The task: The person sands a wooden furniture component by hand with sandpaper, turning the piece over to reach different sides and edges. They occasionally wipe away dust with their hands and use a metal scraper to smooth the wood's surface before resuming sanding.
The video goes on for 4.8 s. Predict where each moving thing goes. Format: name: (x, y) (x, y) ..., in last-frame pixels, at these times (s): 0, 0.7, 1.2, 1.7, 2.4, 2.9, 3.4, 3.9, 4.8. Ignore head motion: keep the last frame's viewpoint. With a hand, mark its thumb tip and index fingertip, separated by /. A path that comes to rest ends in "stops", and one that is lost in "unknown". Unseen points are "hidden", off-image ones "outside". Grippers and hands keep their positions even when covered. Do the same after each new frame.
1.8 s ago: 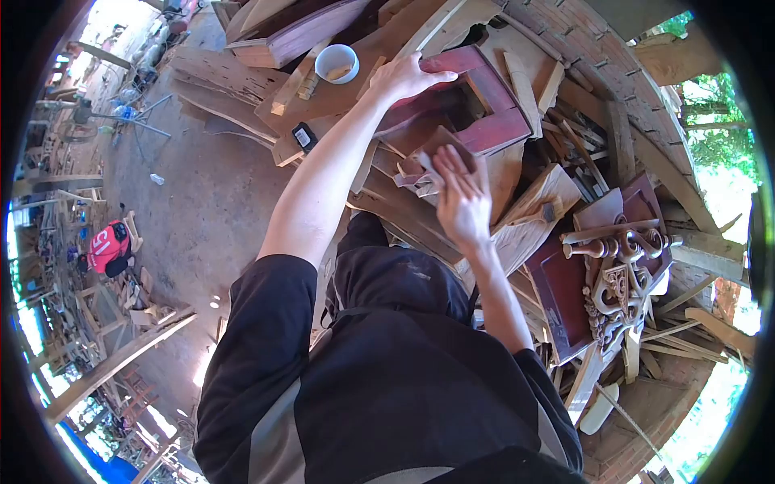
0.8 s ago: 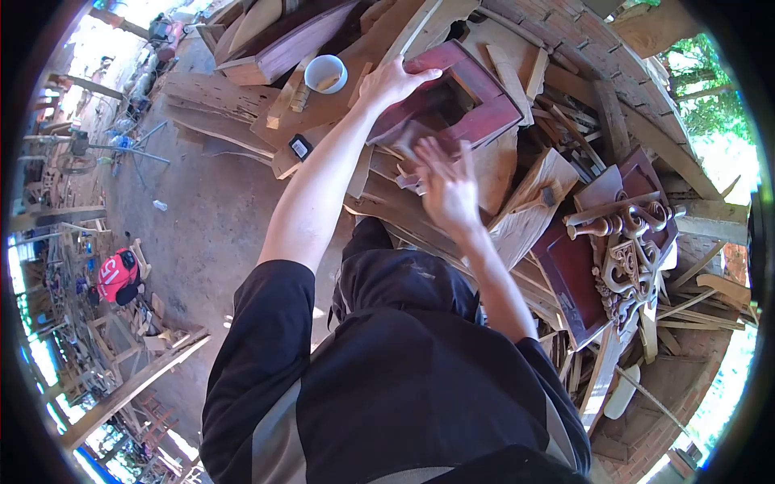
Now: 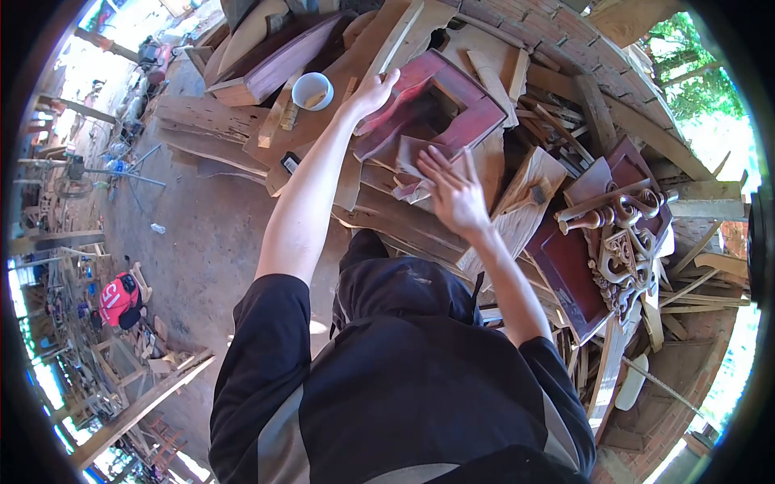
brown sandpaper sheet: (418, 157) (479, 109) (405, 67) (430, 60) (368, 103) (351, 98) (362, 92) (385, 97) (361, 105)
left hand: (400, 69)/(388, 79) (380, 62)/(371, 74) (383, 122)/(358, 106) (384, 128)/(361, 112) (382, 125)/(357, 113) stops
right hand: (429, 180)/(422, 161) (481, 124)/(483, 112) (406, 81)/(402, 67) (430, 78)/(432, 65) (385, 119)/(374, 108) (357, 117)/(352, 101) (378, 108)/(370, 97) (398, 112)/(387, 95) (374, 118)/(367, 104)

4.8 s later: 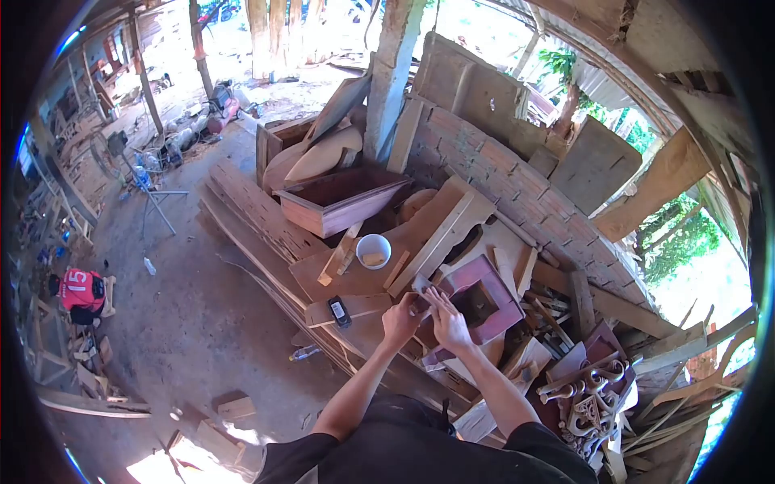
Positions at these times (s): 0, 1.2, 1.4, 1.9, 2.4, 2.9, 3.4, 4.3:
brown sandpaper sheet: (426, 289) (435, 287) (482, 264) (507, 315) (499, 315) (452, 332) (433, 404) (456, 348)
left hand: (427, 307)/(416, 293) (431, 307)/(414, 290) (432, 307)/(418, 292) (430, 307)/(415, 294) (431, 308)/(418, 295) (430, 307)/(414, 294) (425, 306)/(412, 294) (453, 358)/(444, 338)
right hand: (433, 303)/(430, 290) (449, 304)/(441, 291) (479, 279)/(481, 268) (508, 343)/(520, 318) (499, 331)/(503, 318) (461, 353)/(459, 337) (444, 412)/(440, 407) (457, 360)/(453, 346)

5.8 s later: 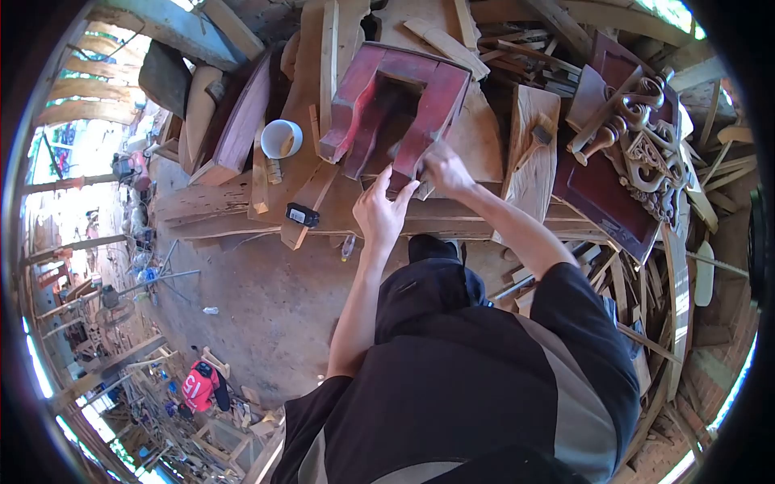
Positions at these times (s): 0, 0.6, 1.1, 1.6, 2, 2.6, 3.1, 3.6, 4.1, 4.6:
small red wooden stool with curved legs: (395, 111) (395, 107) (395, 109) (397, 111) (417, 97) (417, 97) (419, 115) stops
brown sandpaper sheet: (426, 152) (429, 166) (432, 150) (396, 216) (499, 166) (483, 151) (459, 167) hidden hidden hidden
left hand: (416, 183)/(390, 166) (415, 183)/(390, 168) (415, 183)/(392, 168) (338, 131)/(305, 134) (361, 93)/(362, 105) (405, 115)/(378, 93) (436, 177)/(411, 151) (438, 173)/(411, 148) stops
right hand: (428, 168)/(421, 160) (431, 165)/(423, 155) (435, 157)/(426, 145) (416, 226)/(403, 217) (510, 174)/(501, 178) (482, 151)/(480, 150) (454, 181)/(441, 165) (452, 170)/(447, 157) (454, 171)/(444, 156) (437, 177)/(431, 158)

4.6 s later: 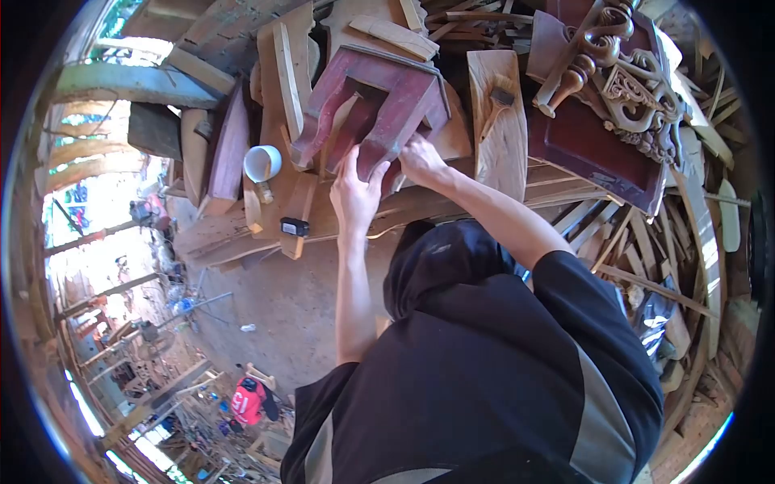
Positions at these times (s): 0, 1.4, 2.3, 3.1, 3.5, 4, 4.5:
small red wooden stool with curved legs: (373, 111) (379, 113) (381, 112) (388, 114) (374, 79) (372, 87) (384, 84)
brown sandpaper sheet: hidden hidden (348, 149) (427, 187) (461, 206) (450, 145) (433, 114)
left hand: (385, 162)/(355, 145) (300, 163)/(284, 157) (316, 151)/(300, 137) (392, 83)/(440, 65) (332, 57)/outside (345, 121)/(295, 106) (363, 134)/(325, 110)
right hand: (403, 166)/(394, 149) (378, 126)/(362, 109) (347, 158)/(333, 153) (432, 201)/(426, 197) (465, 217)/(458, 214) (442, 171)/(452, 149) (436, 127)/(429, 109)

